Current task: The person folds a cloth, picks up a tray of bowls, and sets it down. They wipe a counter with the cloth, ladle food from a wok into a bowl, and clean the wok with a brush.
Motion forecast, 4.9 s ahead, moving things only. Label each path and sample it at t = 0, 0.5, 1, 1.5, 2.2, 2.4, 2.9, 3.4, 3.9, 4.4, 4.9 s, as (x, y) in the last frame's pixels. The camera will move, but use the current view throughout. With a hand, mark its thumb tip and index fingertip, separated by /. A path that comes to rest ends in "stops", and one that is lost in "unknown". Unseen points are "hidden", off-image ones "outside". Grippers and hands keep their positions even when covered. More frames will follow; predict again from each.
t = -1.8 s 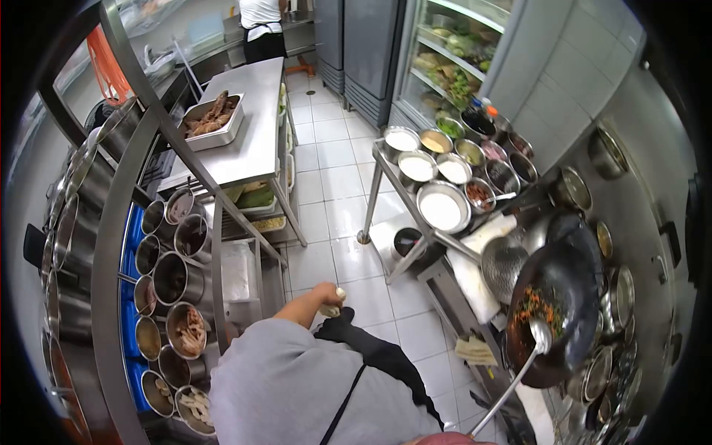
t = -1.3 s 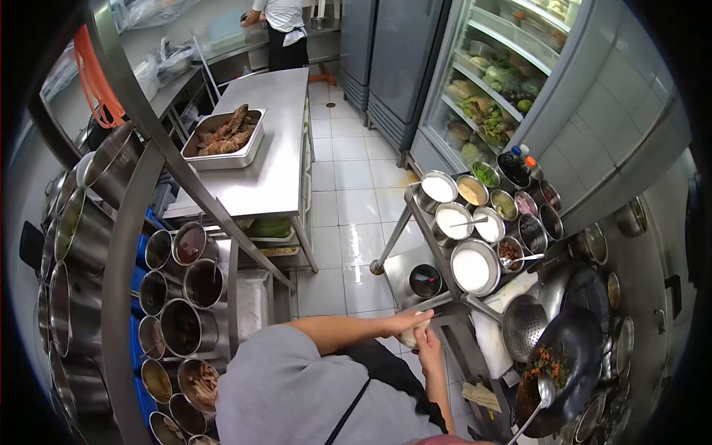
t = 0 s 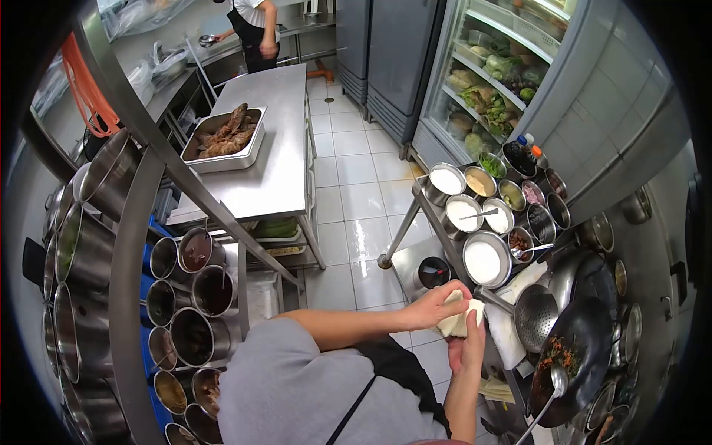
pale yellow striped cloth: (459, 317) (471, 267) (458, 296) (465, 295) (464, 308) (464, 327) (463, 339) (473, 315) (472, 335) (464, 355) (458, 352)
left hand: (466, 305)/(469, 297) (418, 213)/(417, 221) (410, 239)/(414, 246) (428, 247)/(430, 247) (453, 297)/(459, 305) (458, 308)/(466, 311) (467, 324)/(470, 321) (484, 323)/(490, 314) (484, 333)/(486, 328) (474, 368)/(476, 358) (472, 356)/(466, 355)
right hand: (473, 314)/(470, 302) (540, 298)/(535, 291) (511, 308)/(510, 314) (529, 314)/(522, 327) (449, 326)/(454, 320) (497, 326)/(493, 323) (499, 332)/(475, 337) (520, 348)/(495, 318) (516, 340)/(502, 309) (503, 363)/(495, 344) (516, 426)/(523, 426)

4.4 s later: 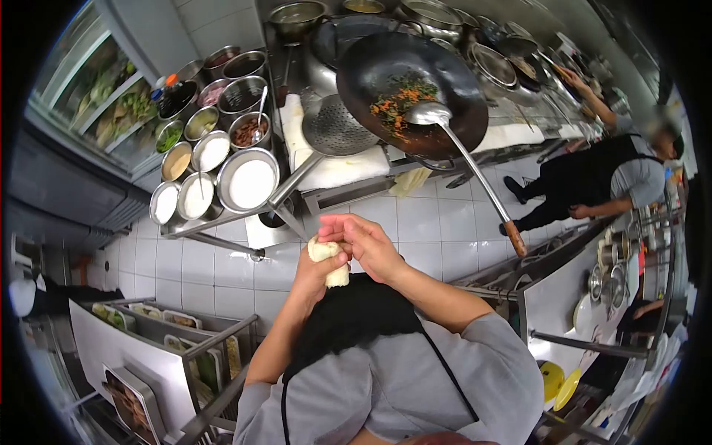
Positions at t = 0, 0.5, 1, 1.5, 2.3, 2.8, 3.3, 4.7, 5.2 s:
pale yellow striped cloth: (328, 258) (332, 250) (375, 240) (416, 228) (457, 193) (456, 199) (449, 212) (237, 289) (209, 264)
long steel ladle with wooden handle: (473, 169) (473, 169) (474, 158) (497, 141) (469, 148) (459, 154) (461, 156) (450, 152) (450, 152)
left hand: (345, 254)/(341, 237) (341, 237)/(341, 236) (381, 225)/(384, 232) (422, 213)/(423, 221) (457, 200)/(454, 183) (457, 204)/(453, 186) (457, 216)/(451, 198) (247, 291)/(234, 291) (215, 266)/(207, 265)
right hand: (348, 221)/(324, 220) (455, 197)/(461, 188) (488, 212)/(491, 192) (496, 168)/(491, 160) (484, 183)/(474, 169) (475, 196)/(476, 173) (478, 207)/(481, 174) (343, 218)/(351, 226) (257, 141)/(258, 145)

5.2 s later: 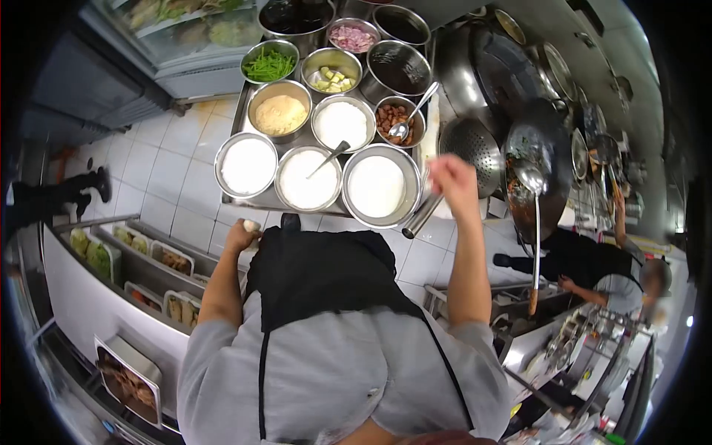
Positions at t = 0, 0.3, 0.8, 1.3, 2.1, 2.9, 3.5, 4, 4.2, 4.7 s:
pale yellow striped cloth: (251, 227) (237, 216) (232, 239) (230, 210) (231, 215) (228, 213) (230, 219) (241, 222) (245, 223) (256, 221)
long steel serving spoon: (415, 110) (415, 111) (423, 131) (412, 137) (418, 131) (425, 135) (433, 137) stops
left hand: (261, 234)/(246, 226) (247, 222)/(233, 213) (237, 243)/(228, 237) (246, 214)/(243, 206) (239, 221)/(228, 213) (235, 220)/(223, 212) (236, 227)/(225, 221) (252, 220)/(249, 211) (247, 234)/(245, 228) (259, 234)/(252, 221)
right hand: (433, 166)/(428, 167) (429, 80)/(438, 84) (438, 130)/(435, 132) (433, 128)/(430, 129) (437, 125)/(436, 128) (443, 126)/(443, 131) (459, 211)/(446, 228) (377, 307)/(377, 303) (377, 276)/(377, 276) (369, 249)/(370, 251)

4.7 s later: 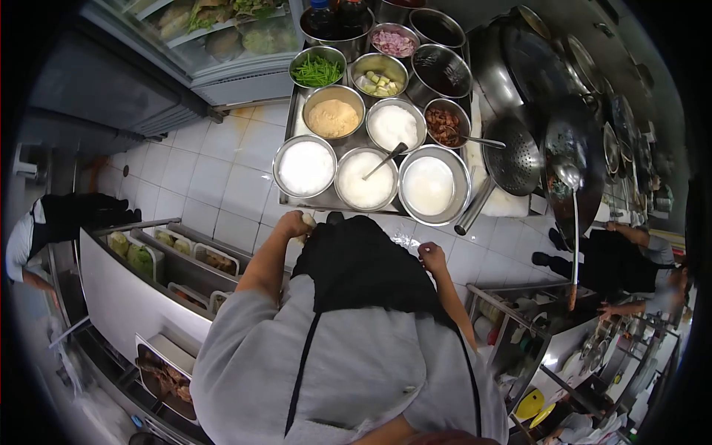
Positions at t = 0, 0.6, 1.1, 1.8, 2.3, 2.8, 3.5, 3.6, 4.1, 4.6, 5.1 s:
pale yellow striped cloth: (307, 221) (302, 236) (256, 201) (260, 183) (259, 177) (262, 158) (270, 129) (270, 129) (270, 175) (391, 232) (464, 241)
steel tray cart of seasoning bowls: (380, 110) (380, 110) (380, 110) (380, 111) (381, 108) (381, 88) (383, 65) (384, 64) (388, 59) stops
left hand: (311, 234)/(302, 222) (304, 223)/(307, 227) (239, 200)/(265, 189) (256, 174)/(284, 166) (258, 165)/(285, 162) (260, 146)/(287, 144) (268, 120)/(296, 120) (268, 120)/(295, 119) (279, 167)/(275, 166) (394, 245)/(391, 226) (464, 251)/(467, 234)
right hand: (419, 247)/(419, 249) (440, 283)/(439, 282) (432, 210)/(418, 210) (447, 196)/(436, 183) unknown

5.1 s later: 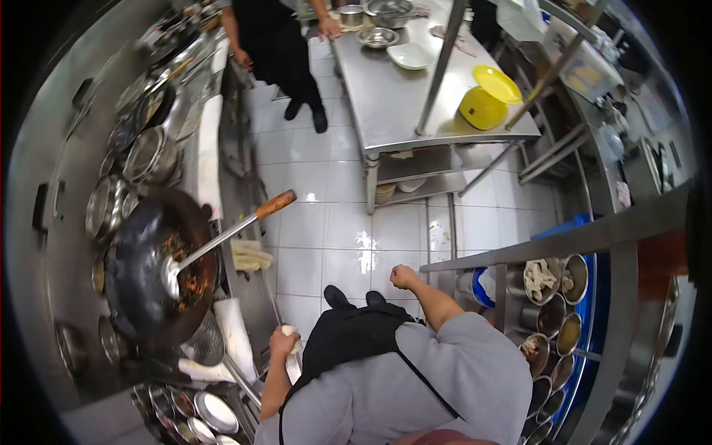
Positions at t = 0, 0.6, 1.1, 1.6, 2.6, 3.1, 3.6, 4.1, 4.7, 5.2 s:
pale yellow striped cloth: (290, 336) (297, 282) (305, 253) (322, 250) (339, 244) (330, 249) (352, 217) (381, 176) (394, 115) (394, 116)
left hand: (298, 336)/(285, 330) (304, 283)/(295, 272) (315, 253)/(301, 246) (328, 257)/(316, 246) (350, 252)/(337, 248) (339, 252)/(328, 245) (334, 255)/(322, 249) (389, 176)/(381, 170) (404, 112)/(391, 108) (402, 113)/(392, 109)
right hand: (392, 276)/(393, 278) (401, 217)/(401, 229) (377, 114)/(386, 123) (383, 115)/(389, 119) (382, 118)/(387, 121) (383, 118)/(389, 122) (440, 111)/(439, 113) (431, 104)/(431, 111) stops

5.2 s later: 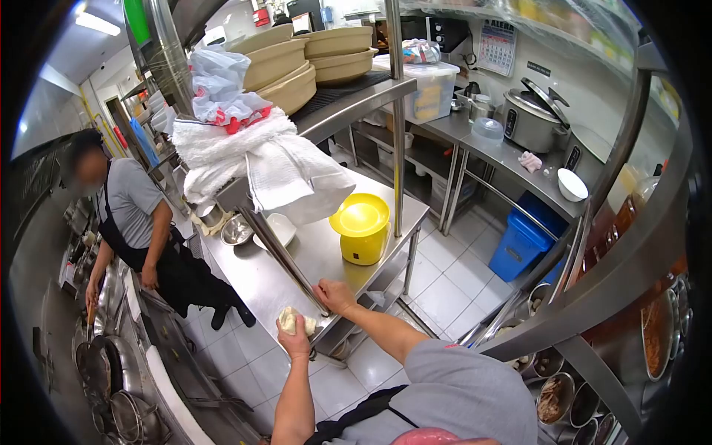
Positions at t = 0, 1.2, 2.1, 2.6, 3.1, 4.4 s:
pale yellow striped cloth: (295, 322) (285, 322) (283, 323) (291, 325) (310, 345) (331, 363)
left hand: (299, 316)/(289, 314) (291, 314)/(280, 318) (286, 316)/(280, 317) (297, 321)/(284, 321) (316, 343)/(303, 334) (334, 369)/(323, 363)

